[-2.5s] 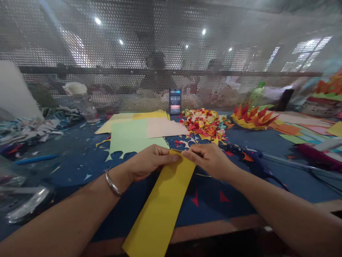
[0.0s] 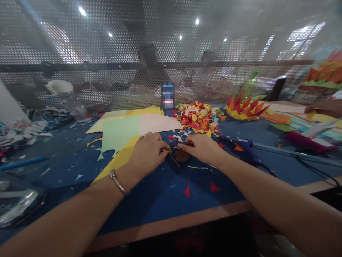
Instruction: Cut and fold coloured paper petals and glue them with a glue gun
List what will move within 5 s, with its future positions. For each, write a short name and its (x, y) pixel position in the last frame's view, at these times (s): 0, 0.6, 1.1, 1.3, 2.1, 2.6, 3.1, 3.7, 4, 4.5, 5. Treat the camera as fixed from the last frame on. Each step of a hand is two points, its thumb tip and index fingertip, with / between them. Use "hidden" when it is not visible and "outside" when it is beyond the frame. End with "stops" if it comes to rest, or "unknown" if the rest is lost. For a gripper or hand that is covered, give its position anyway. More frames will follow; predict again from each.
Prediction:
thin yellow paper sliver: (175, 160) (176, 161) (176, 162) (177, 162) (181, 166) hidden hidden (179, 163) (179, 163) (179, 163) (178, 154)
left hand: (168, 150)/(167, 151) (167, 149)/(167, 151) (169, 151)/(169, 153) (168, 150)/(168, 150) (183, 170)/(185, 168) (178, 144)/(177, 148) (169, 155)/(174, 156) (173, 154)/(173, 157) (167, 150)/(171, 153) (169, 156)/(170, 159) (168, 156)/(170, 160)
right hand: (179, 145)/(189, 149) (180, 147)/(188, 149) (181, 147)/(187, 149) (182, 148)/(187, 150) (185, 148)/(189, 150) (184, 146)/(191, 148) (187, 149)/(193, 151) (185, 148)/(189, 150) (182, 150)/(185, 154) (187, 169)/(190, 165) (188, 160)/(187, 164)

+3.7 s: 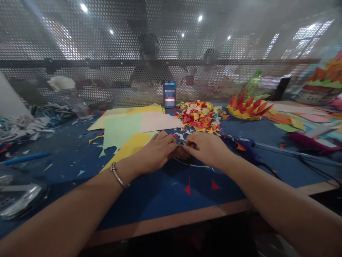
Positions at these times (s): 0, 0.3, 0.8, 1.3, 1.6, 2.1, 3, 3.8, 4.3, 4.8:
thin yellow paper sliver: (181, 162) (181, 162) (181, 162) (180, 152) (179, 146) (178, 147) (180, 146) stops
left hand: (174, 152)/(174, 155) (168, 148)/(172, 151) (171, 154)/(171, 157) (169, 154)/(171, 158) (170, 144)/(173, 142) (174, 153)/(177, 155) (178, 153)/(178, 155) (180, 152)/(179, 155) (181, 148)/(180, 147) (181, 149)/(179, 143)
right hand: (186, 147)/(190, 149) (183, 149)/(186, 152) (188, 167)/(191, 164) (189, 159)/(188, 162) (189, 149)/(190, 152) (188, 154)/(187, 155) (185, 142)/(184, 145) (184, 143)/(186, 149) stops

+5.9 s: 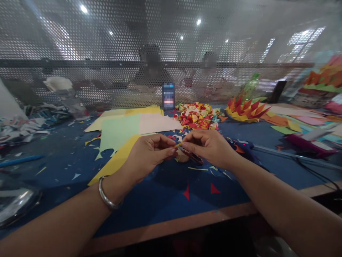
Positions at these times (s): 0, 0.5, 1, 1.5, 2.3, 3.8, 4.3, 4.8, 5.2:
thin yellow paper sliver: (178, 145) (178, 145) (180, 147) (179, 148) (178, 147) (177, 151) (178, 152) (168, 141) (160, 134)
left hand: (180, 151)/(176, 146) (180, 152)/(177, 148) (181, 153)/(177, 151) (179, 153)/(175, 151) (178, 152)/(174, 152) (176, 157)/(176, 152) (179, 156)/(177, 150) (171, 143)/(166, 139) (164, 138)/(159, 132)
right hand: (182, 145)/(182, 148) (184, 144)/(184, 148) (184, 144)/(184, 148) (183, 146)/(184, 150) (182, 148)/(182, 148) (183, 149)/(184, 153) (181, 154)/(182, 157) (188, 140)/(189, 143) (200, 145)/(202, 149)

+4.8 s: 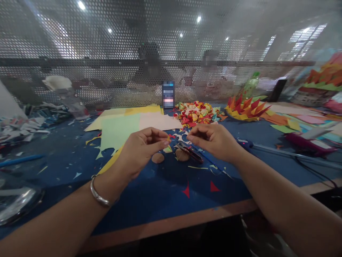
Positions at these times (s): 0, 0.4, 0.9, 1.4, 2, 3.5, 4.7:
thin yellow paper sliver: (168, 140) (161, 133) (165, 139) (174, 147) (172, 157) stops
left hand: (172, 142)/(167, 138) (164, 137)/(160, 131) (169, 141)/(165, 136) (177, 149)/(173, 146) (179, 149)/(171, 155) (176, 157)/(177, 153) (174, 157)/(174, 148)
right hand: (189, 139)/(189, 142) (200, 144)/(202, 148) (201, 145)/(204, 147) (184, 152)/(186, 153) (183, 157)/(184, 159) (180, 158)/(184, 161) (181, 159)/(182, 161)

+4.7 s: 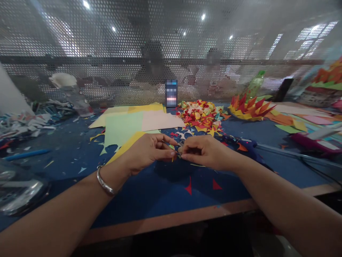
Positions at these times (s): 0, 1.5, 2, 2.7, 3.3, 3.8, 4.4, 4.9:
thin yellow paper sliver: (174, 156) (175, 151) (175, 152) (164, 140) (169, 139) (169, 138) (170, 139) (173, 144)
left hand: (177, 154)/(176, 146) (176, 157)/(177, 136) (177, 159)/(174, 139) (169, 140)/(163, 132) (172, 142)/(169, 138) (172, 140)/(169, 138) (175, 141)/(170, 145) (177, 146)/(172, 147)
right hand: (184, 157)/(185, 158) (184, 157)/(184, 158) (183, 157)/(185, 158) (185, 150)/(189, 153) (189, 139)/(193, 144) (190, 138)/(194, 141) (189, 136)/(194, 141) (188, 139)/(187, 138)

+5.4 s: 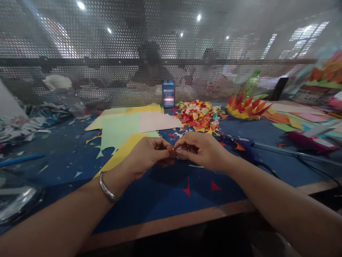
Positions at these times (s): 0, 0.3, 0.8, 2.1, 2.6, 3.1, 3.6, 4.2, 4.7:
thin yellow paper sliver: (173, 149) (173, 150) (174, 151) (175, 161) stops
small green paper petal: hidden hidden hidden (167, 148) (175, 142) (174, 143) (175, 143) (181, 147) (180, 150)
left hand: (178, 152)/(173, 152) (178, 153)/(173, 152) (176, 153)/(172, 150) (164, 144)/(168, 145) (171, 142)/(173, 141) (174, 143)/(169, 142) (174, 143)/(167, 143) (181, 152)/(174, 146) (179, 157)/(175, 150)
right hand: (181, 152)/(175, 150) (180, 153)/(177, 152) (181, 152)/(178, 151) (181, 159)/(177, 161) (182, 144)/(181, 146) (178, 145)/(180, 144) (179, 145)/(179, 146) (183, 146)/(181, 146) (182, 150)/(181, 150)

